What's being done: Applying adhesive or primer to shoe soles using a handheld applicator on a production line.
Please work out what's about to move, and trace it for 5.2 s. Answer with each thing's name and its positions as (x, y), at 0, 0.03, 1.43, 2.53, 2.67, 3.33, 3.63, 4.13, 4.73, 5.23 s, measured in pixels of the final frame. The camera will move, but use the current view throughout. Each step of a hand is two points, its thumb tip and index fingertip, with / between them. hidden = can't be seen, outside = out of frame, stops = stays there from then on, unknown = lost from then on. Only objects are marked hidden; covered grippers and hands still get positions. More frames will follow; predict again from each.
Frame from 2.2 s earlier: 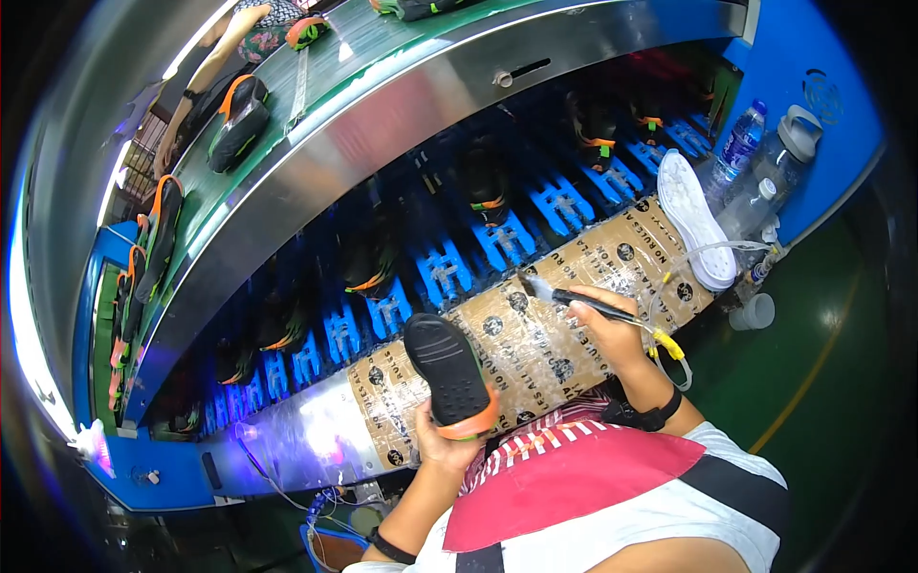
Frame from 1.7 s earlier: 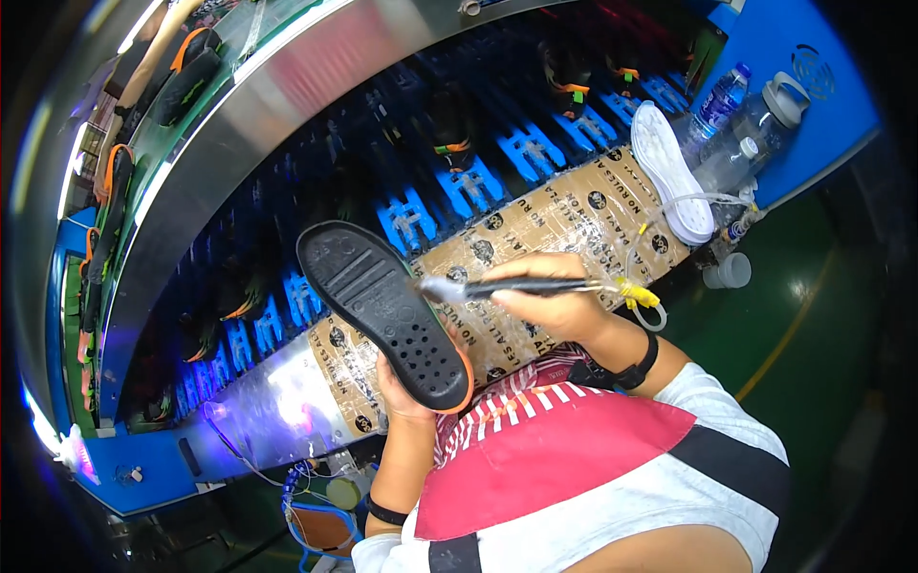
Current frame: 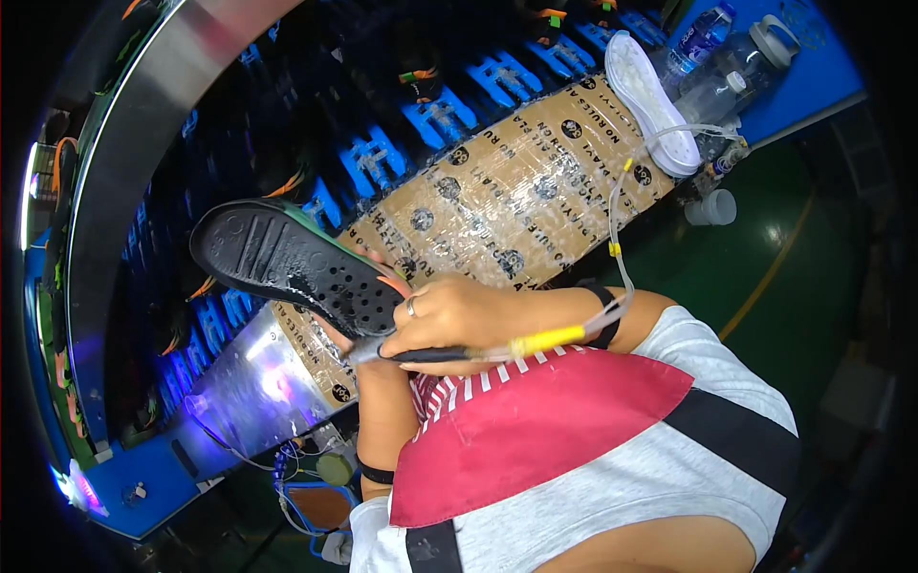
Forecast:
black shoe sole with orange and green trim: (298, 266) (295, 268) (372, 233) (304, 244) (282, 277) (361, 284) (380, 275) (375, 277) (347, 253) (289, 263)
glue brush with black handle and feed tube: (438, 354) (434, 349) (459, 335) (474, 298) (473, 274) (446, 247) (413, 215) (410, 229) (390, 309) (406, 327)
left hand: (306, 305)/(339, 254) (303, 308)/(334, 255) (319, 282)/(350, 265) (292, 283)/(315, 254) (276, 313)/(292, 271) (332, 333)/(374, 278) (351, 320)/(392, 277) (362, 330)/(388, 297) (343, 324)/(369, 283) (295, 327)/(321, 250)
right hand: (407, 353)/(385, 342) (409, 360)/(387, 351) (445, 363)/(415, 358) (455, 329)/(431, 314) (451, 302)/(428, 282) (404, 269)/(392, 251) (371, 212)/(372, 194) (369, 238)/(363, 213) (363, 300)/(346, 291) (382, 360)/(361, 341)

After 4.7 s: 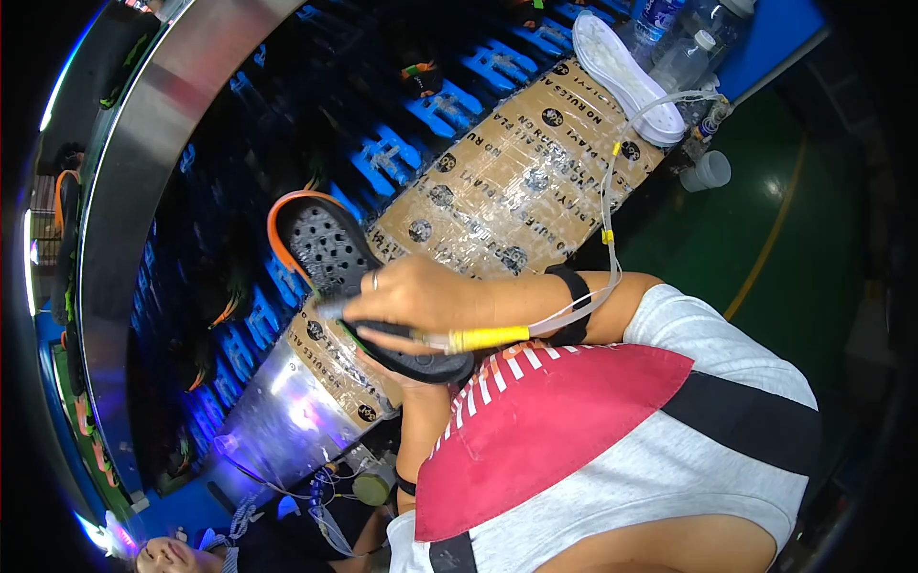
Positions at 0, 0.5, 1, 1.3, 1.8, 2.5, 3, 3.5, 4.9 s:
black shoe sole with orange and green trim: (349, 279) (291, 299) (261, 323) (258, 312) (376, 257) (412, 314) (394, 323) (408, 302) (377, 288)
glue brush with black handle and feed tube: (394, 331) (411, 346) (437, 361) (433, 354) (462, 355) (473, 360) (465, 355) (439, 284) (482, 316)
left hand: (355, 349)/(374, 306) (306, 361)/(319, 283) (283, 374)/(291, 303) (266, 392)/(291, 291) (292, 322)/(329, 278) (343, 302)/(368, 305) (324, 320)/(349, 315) (350, 325)/(392, 305) (337, 320)/(365, 286)
right hand: (366, 326)/(349, 319) (392, 382)/(368, 367) (420, 394)/(392, 389) (420, 388)/(394, 383) (444, 383)/(416, 387) (457, 368)/(429, 379) (457, 353)/(427, 365) (420, 321)/(408, 311) (461, 329)/(443, 319)

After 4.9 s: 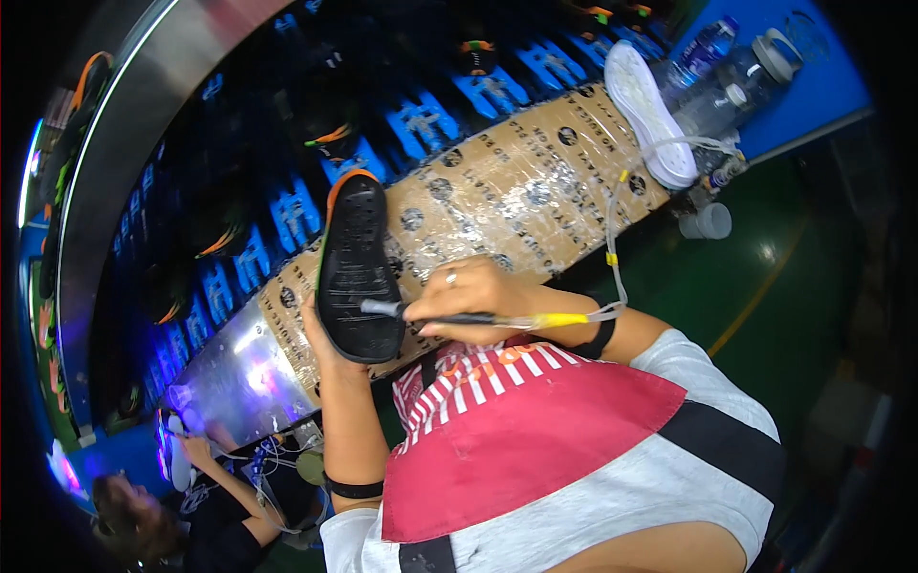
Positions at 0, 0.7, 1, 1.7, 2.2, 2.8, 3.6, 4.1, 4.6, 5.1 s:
black shoe sole with orange and green trim: (357, 269) (320, 261) (283, 312) (277, 351) stops
glue brush with black handle and feed tube: (456, 317) (463, 242) (457, 240) (465, 215) (496, 207) (492, 223) (487, 230) stops
left hand: (311, 292)/(346, 264) (307, 318)/(250, 318) (267, 370)/(227, 368) (315, 392)/(294, 373) (379, 269)/(369, 254) (373, 270)/(372, 258) stops
right hand: (432, 326)/(416, 312) (439, 254)/(431, 236) (432, 249)/(427, 232) (441, 218)/(435, 207) (483, 206)/(475, 194) (488, 221)/(474, 212) (473, 232)/(463, 221) stops

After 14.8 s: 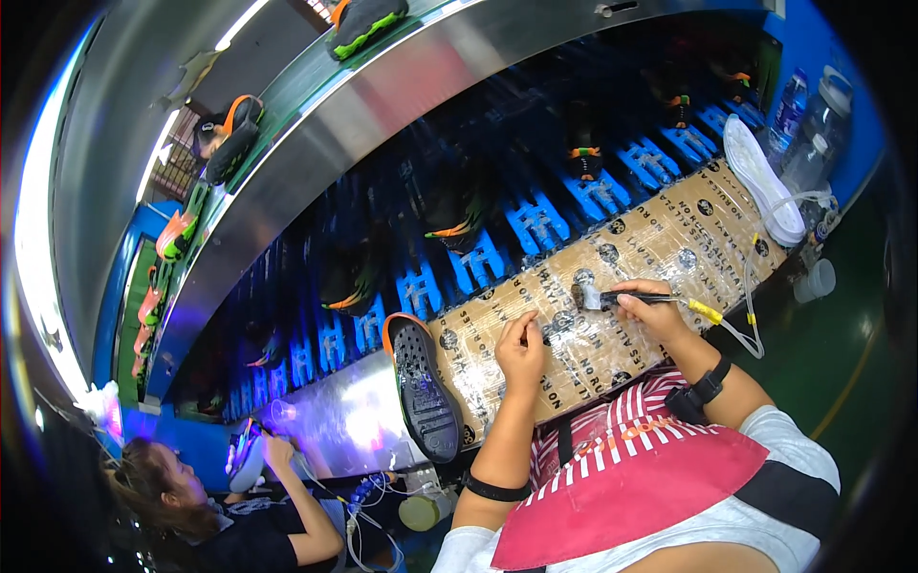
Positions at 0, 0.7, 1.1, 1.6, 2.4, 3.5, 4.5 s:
glue brush with black handle and feed tube: (638, 297) (632, 298) (633, 298) (635, 302) (636, 296) (657, 284) (656, 288)
black shoe sole with orange and green trim: (179, 229) (179, 229) (179, 229) (179, 229) (190, 285) (528, 429) (523, 369)
left hand: (531, 323)/(533, 313) (521, 327)/(523, 317) (425, 354)/(412, 307) (177, 236)/(141, 246) (178, 369)/(165, 360) (518, 530)/(495, 515) (451, 463)/(433, 464)
right hand: (621, 300)/(613, 292) (610, 303)/(602, 294) (613, 301)/(604, 294) (615, 306)/(607, 297) (618, 296)/(611, 284) (646, 279)/(638, 268) (638, 285)/(632, 272)

